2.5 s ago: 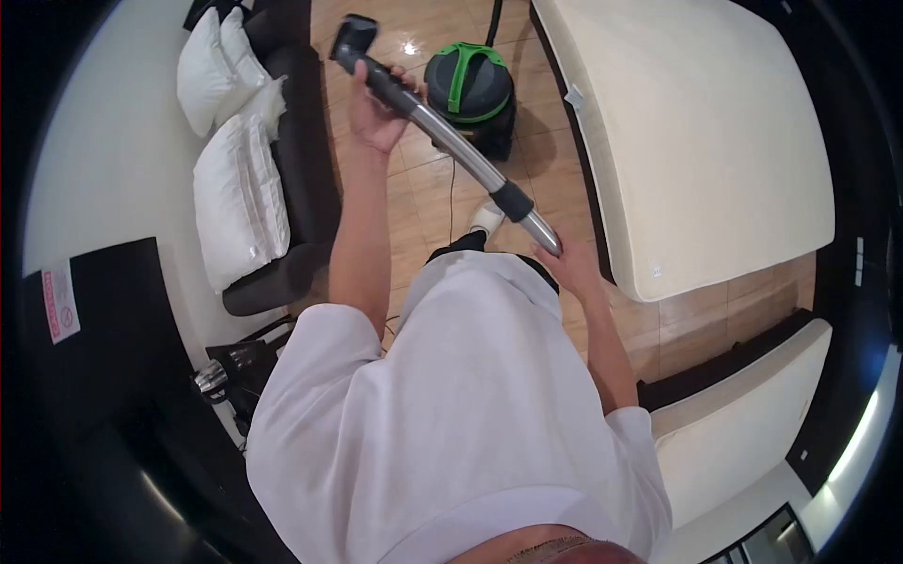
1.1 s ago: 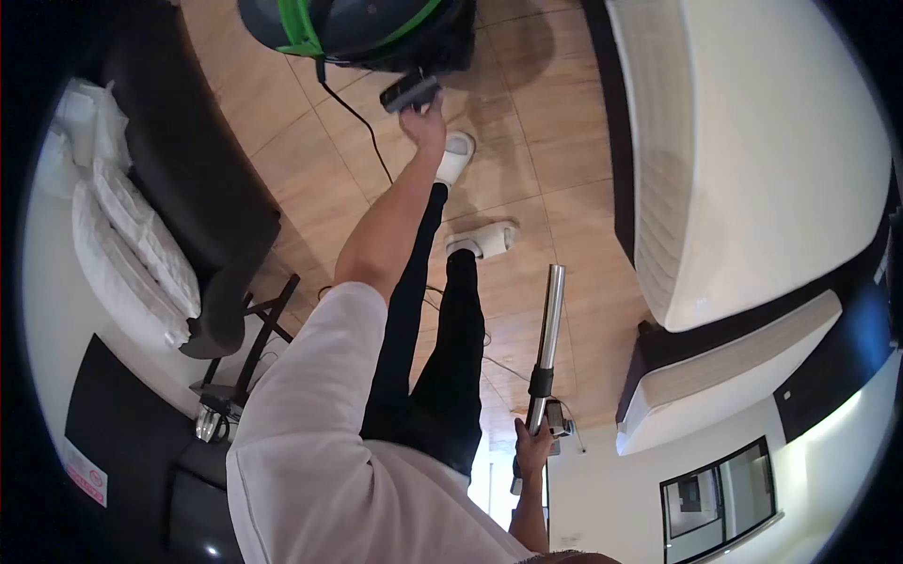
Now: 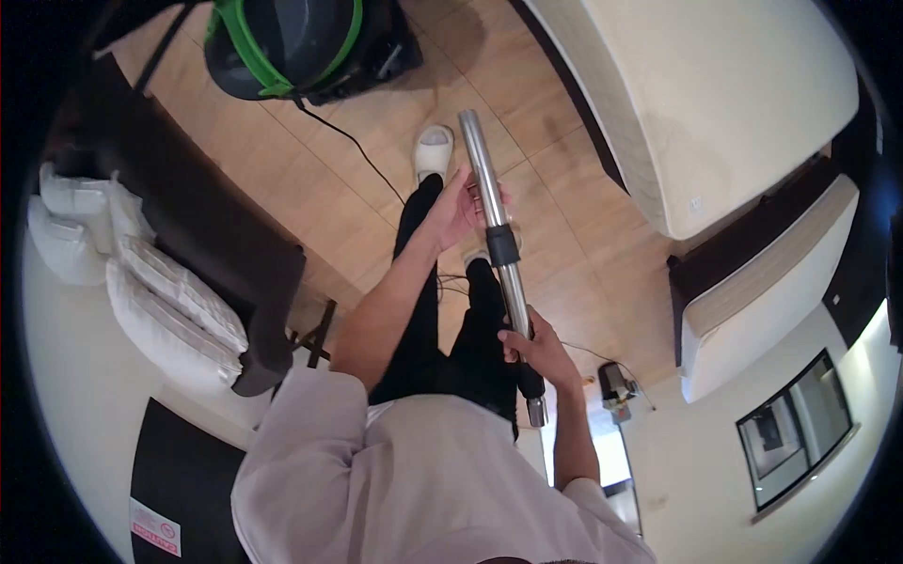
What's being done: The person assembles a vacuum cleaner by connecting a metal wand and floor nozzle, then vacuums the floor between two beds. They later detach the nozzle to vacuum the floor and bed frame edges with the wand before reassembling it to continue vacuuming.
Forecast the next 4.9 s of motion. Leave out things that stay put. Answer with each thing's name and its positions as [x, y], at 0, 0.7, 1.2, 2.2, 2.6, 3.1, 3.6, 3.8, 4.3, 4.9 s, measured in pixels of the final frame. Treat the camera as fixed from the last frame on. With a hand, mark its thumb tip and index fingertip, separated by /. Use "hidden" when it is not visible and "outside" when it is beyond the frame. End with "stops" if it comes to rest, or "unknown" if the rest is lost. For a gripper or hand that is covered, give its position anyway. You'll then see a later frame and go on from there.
metal telescopic vacuum wand: [504, 254] [617, 476] [632, 464] [594, 476] [586, 458] [664, 461] [619, 488] [614, 476] [599, 469] [587, 479]
left hand: [463, 155]/[496, 172] [586, 497]/[590, 491] [696, 425]/[692, 406] [673, 403]/[660, 405] [646, 374]/[634, 364] [602, 468]/[597, 454] [682, 480]/[672, 462] [682, 431]/[667, 428] [665, 409]/[655, 410] [654, 418]/[638, 422]
right hand: [501, 329]/[505, 317] [651, 459]/[645, 441] [641, 483]/[638, 464] [587, 501]/[568, 501] [576, 496]/[566, 490] [659, 522]/[667, 518] [593, 501]/[580, 492] [583, 514]/[569, 507] [579, 515]/[560, 510] [576, 522]/[559, 508]

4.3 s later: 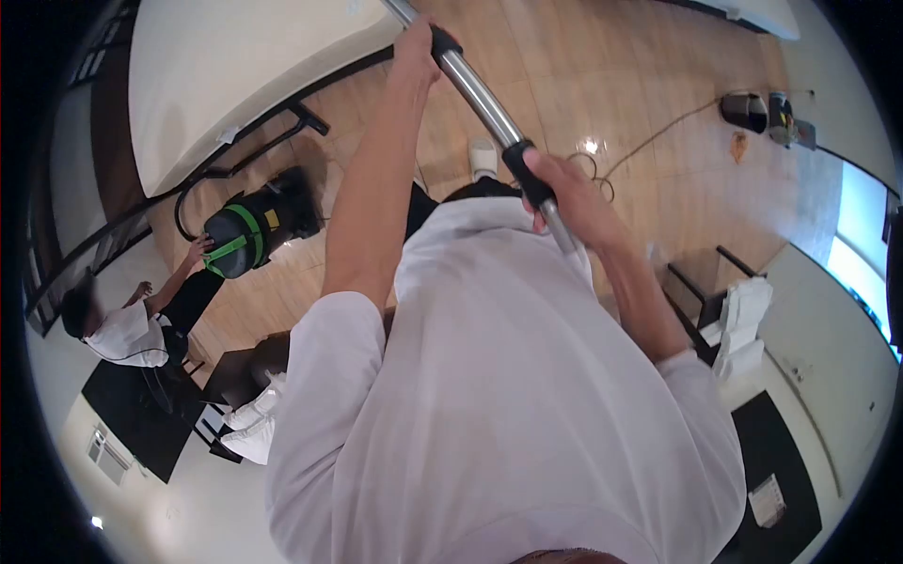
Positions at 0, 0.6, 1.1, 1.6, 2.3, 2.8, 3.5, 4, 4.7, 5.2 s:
metal telescopic vacuum wand: [477, 96] [456, 119] [503, 61] [424, 41] [410, 76] [400, 77] [389, 78] [371, 78] [400, 73] [407, 65]
left hand: [432, 10]/[434, 21] [374, 40]/[387, 56] [482, 133]/[502, 137] outside outside outside/[333, 4] [300, 4]/[326, 9] [285, 13]/[309, 17] [333, 151]/[320, 134] [415, 110]/[407, 125]
right hand: [530, 147]/[524, 182] [547, 159]/[525, 183] [512, 35]/[524, 26] [414, 39]/[417, 42] [409, 91]/[435, 118] [390, 76]/[417, 114] [360, 73]/[395, 109] [353, 69]/[387, 108] [515, 32]/outside [415, 66]/[409, 88]

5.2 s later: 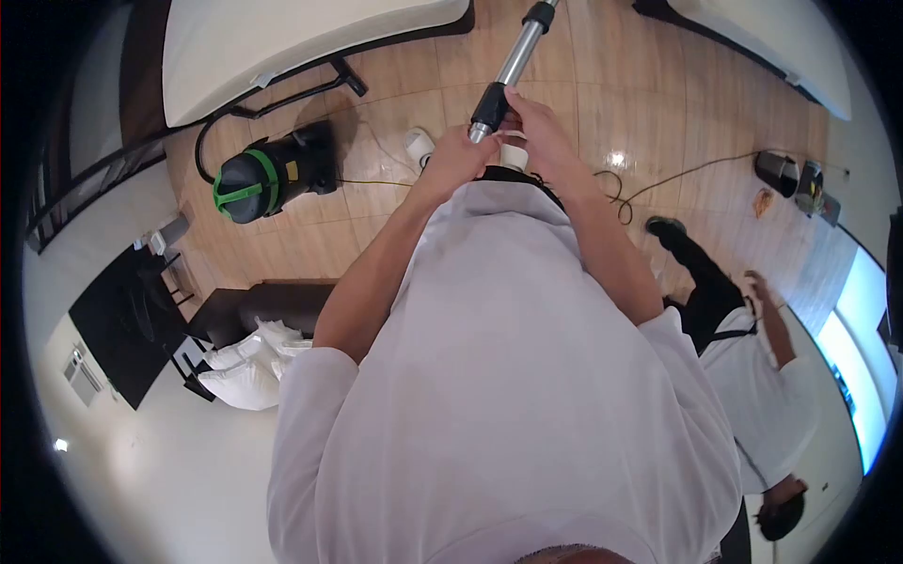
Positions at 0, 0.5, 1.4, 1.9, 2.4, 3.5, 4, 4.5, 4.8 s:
metal telescopic vacuum wand: [501, 85] [528, 106] [504, 102] [513, 107] [499, 131] [459, 161] [462, 164] [472, 159] [469, 150]
left hand: [500, 137]/[488, 148] [523, 145]/[516, 154] [517, 147]/[510, 157] [520, 145]/[514, 154] [484, 184]/[478, 183] [357, 91]/[387, 88] [392, 90]/[414, 94] [405, 90]/[424, 96] [405, 70]/[421, 80]
right hand: [509, 89]/[495, 106] [528, 99]/[511, 113] [503, 99]/[493, 113] [506, 98]/[505, 111] [561, 87]/[587, 78] [492, 210]/[514, 218] [476, 201]/[503, 214] [480, 194]/[507, 208] [474, 188]/[500, 207]

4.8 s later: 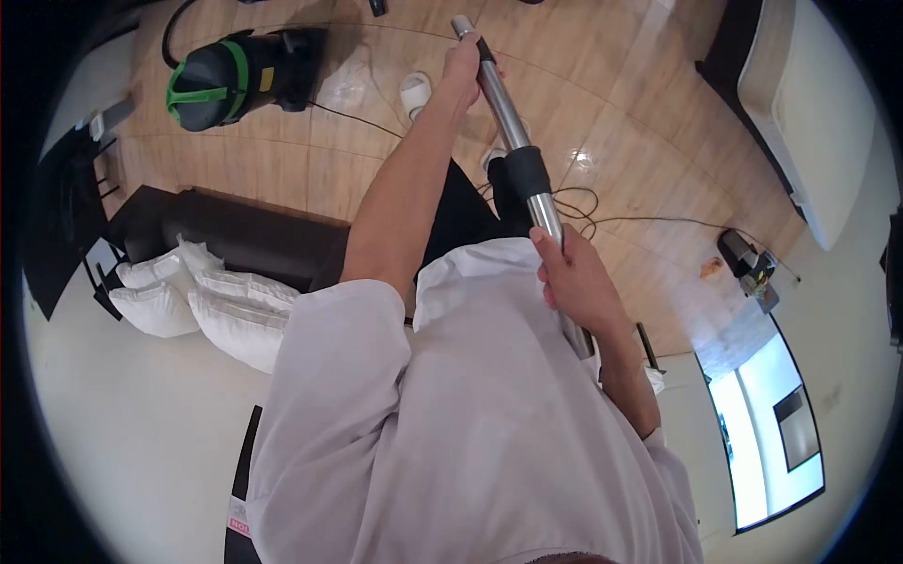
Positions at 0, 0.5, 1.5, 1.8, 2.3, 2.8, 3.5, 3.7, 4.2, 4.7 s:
metal telescopic vacuum wand: [522, 161] [560, 181] [561, 173] [620, 221] [634, 201] [634, 214] [640, 208] [631, 206] [655, 218] [639, 215]
left hand: [474, 25]/[482, 43] [503, 39]/[513, 56] [467, 39]/[451, 38] [465, 175]/[483, 135] [602, 229]/[575, 235] [620, 241]/[595, 254] [640, 241]/[612, 259] [629, 228]/[602, 246] [639, 245]/[620, 253] [630, 242]/[610, 258]
right hand: [535, 227]/[546, 251] [570, 252]/[579, 276] [583, 247]/[595, 246] [699, 291]/[714, 272] [722, 167]/[683, 154] [700, 157]/[676, 166] [682, 145]/[669, 160] [687, 151]/[671, 164] [719, 162]/[700, 175] [693, 149]/[678, 165]

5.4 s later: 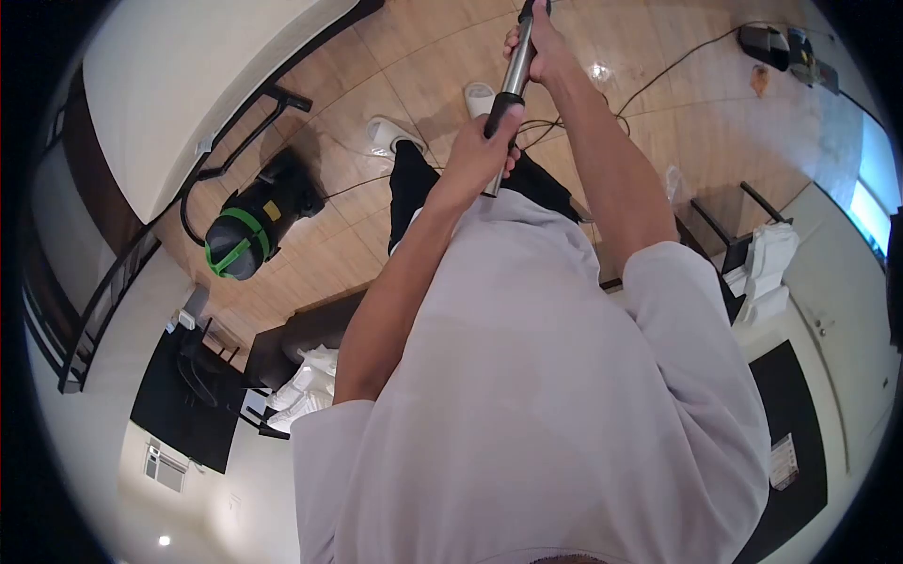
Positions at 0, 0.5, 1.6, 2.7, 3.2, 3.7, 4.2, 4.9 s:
metal telescopic vacuum wand: [518, 70] [506, 72] [486, 87] [518, 96] [499, 75] [422, 152] [363, 112] [309, 118]
left hand: [525, 104]/[515, 134] [518, 141]/[508, 152] [505, 134]/[492, 121] [501, 221]/[488, 231] [449, 248]/[426, 230] [340, 355]/[321, 340] [222, 283]/[237, 274] [286, 175]/[291, 175]
right hand: outside/[522, 23] [523, 2]/[506, 21] [481, 79]/[473, 94] [542, 5]/[535, 14] outside [517, 31]/[487, 21] [444, 96]/[442, 77] [317, 137]/[329, 133]

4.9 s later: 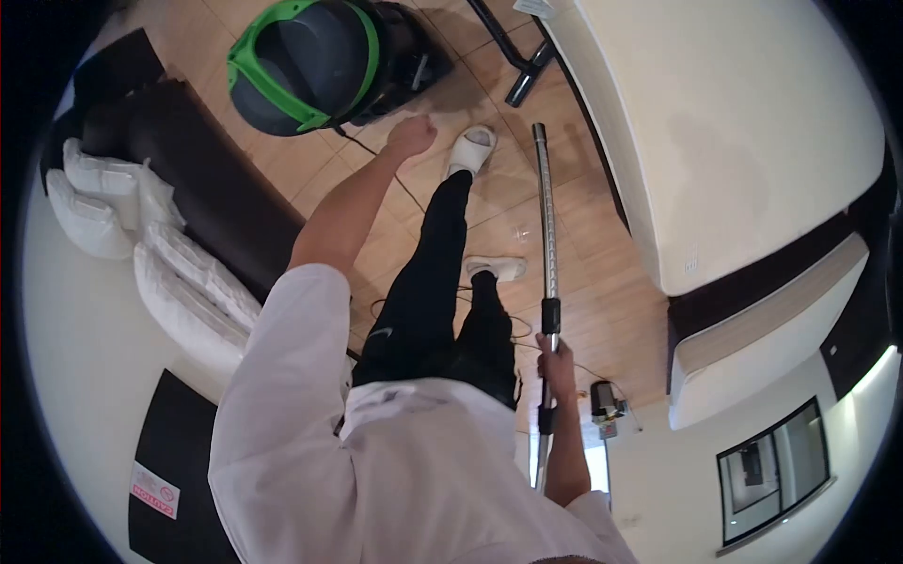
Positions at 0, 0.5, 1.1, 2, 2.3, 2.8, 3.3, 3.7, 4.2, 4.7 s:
metal telescopic vacuum wand: [550, 282] [544, 237] [534, 64] [477, 156] [474, 225] [520, 237] [543, 140] [335, 237] [570, 174] [569, 192]
black tube with floor nozzle: [501, 38] [511, 49] [486, 87] [518, 254] [515, 264] [580, 294] [521, 247] [332, 302] [285, 276] [303, 175]
black vacuum hose with handle: [537, 325] [537, 325] [537, 325] [537, 325] [457, 74] [427, 62] [453, 96] [439, 64] stops
left hand: [432, 125]/[427, 125] [513, 41]/[492, 36] [503, 104]/[498, 91] [480, 230]/[490, 225] [460, 97]/[484, 107] [448, 100]/[438, 114] [440, 141]/[437, 132] [375, 292]/[351, 252] [283, 304]/[271, 296] [298, 188]/[289, 172]
right hand: [538, 332]/[541, 345] [527, 309]/[532, 312] [513, 123]/[523, 117] [507, 244]/[508, 236] [519, 318]/[523, 306] [563, 330]/[565, 304] [523, 199]/[526, 179] [314, 258]/[314, 237] [502, 224]/[515, 234] [529, 247]/[542, 256]

